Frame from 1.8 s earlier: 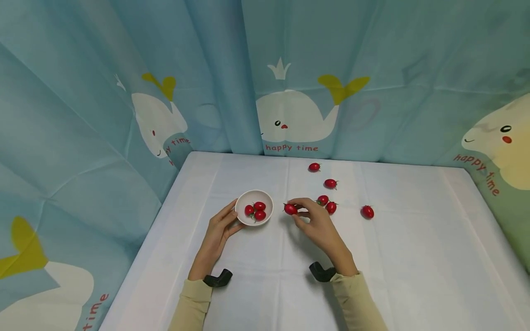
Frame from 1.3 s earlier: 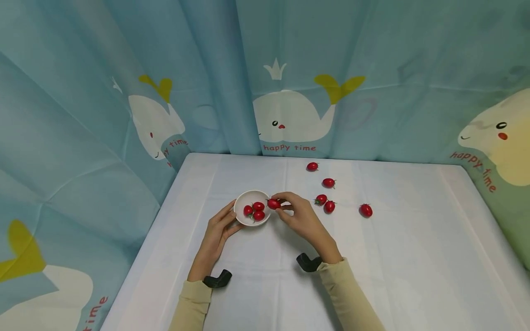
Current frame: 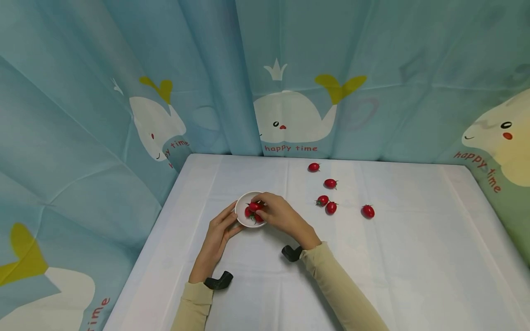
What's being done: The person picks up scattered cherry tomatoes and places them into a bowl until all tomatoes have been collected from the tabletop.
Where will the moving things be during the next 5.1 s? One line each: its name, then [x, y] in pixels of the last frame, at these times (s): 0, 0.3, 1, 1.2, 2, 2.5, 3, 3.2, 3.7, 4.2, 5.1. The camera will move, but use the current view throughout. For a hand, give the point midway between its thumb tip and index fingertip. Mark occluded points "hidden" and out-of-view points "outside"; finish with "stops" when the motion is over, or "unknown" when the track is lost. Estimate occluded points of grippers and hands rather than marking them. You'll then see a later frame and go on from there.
right hand: [253, 209] [253, 212] [255, 208] [257, 204] [287, 197] [320, 198] [357, 202] [367, 204] [373, 211] [370, 211] [367, 208]

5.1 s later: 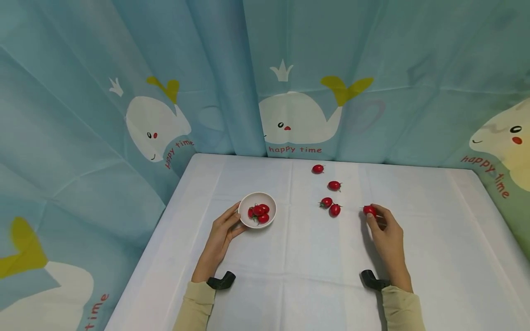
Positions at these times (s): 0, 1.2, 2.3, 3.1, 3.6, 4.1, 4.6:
red cherry tomato: [369, 211] [332, 200] [289, 200] [267, 200] [262, 202] [260, 207] [260, 208]
right hand: [372, 210] [331, 198] [287, 201] [264, 203] [260, 204] stops

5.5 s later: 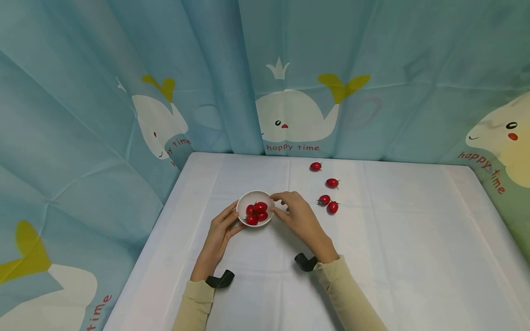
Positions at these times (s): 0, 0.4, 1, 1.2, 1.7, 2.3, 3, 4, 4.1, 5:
red cherry tomato: [332, 208] [332, 208] [332, 208] [332, 208] [332, 208] [331, 209] [333, 209] [333, 203] [331, 202] [304, 202]
right hand: [271, 205] [287, 204] [313, 204] [320, 204] [328, 205] [330, 209] [331, 209] [332, 202] [330, 201] [305, 202]

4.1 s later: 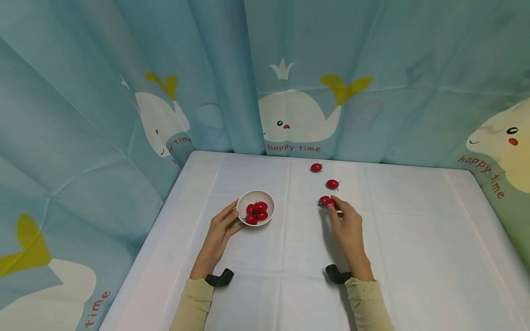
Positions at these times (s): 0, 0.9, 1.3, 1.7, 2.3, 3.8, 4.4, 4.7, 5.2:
red cherry tomato: [331, 203] [305, 202] [293, 204] [281, 204] [269, 208] [256, 213] stops
right hand: [331, 202] [305, 203] [293, 203] [281, 206] [269, 209] [253, 215] [255, 215] [259, 214] [270, 212]

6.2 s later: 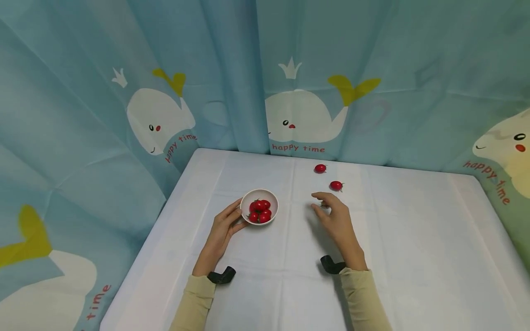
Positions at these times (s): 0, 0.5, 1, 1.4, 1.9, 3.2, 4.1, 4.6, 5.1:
red cherry tomato: [329, 202] [329, 202] [327, 203] [327, 204] [326, 207] [312, 205] [293, 204] [281, 205] [272, 208]
right hand: [312, 202] [325, 202] [327, 205] [327, 206] [325, 208] [311, 206] [291, 206] [280, 208] [269, 209]

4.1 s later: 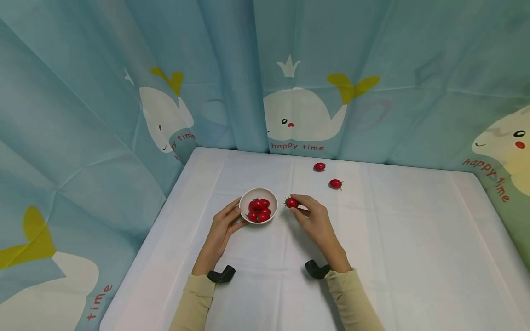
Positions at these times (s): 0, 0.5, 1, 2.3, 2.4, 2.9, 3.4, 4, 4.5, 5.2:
red cherry tomato: [291, 202] [280, 204] [271, 207] [257, 209] stops
right hand: [290, 205] [279, 207] [268, 208] [252, 212] [252, 213] [253, 212] [261, 204] [288, 187] [313, 181] [325, 185]

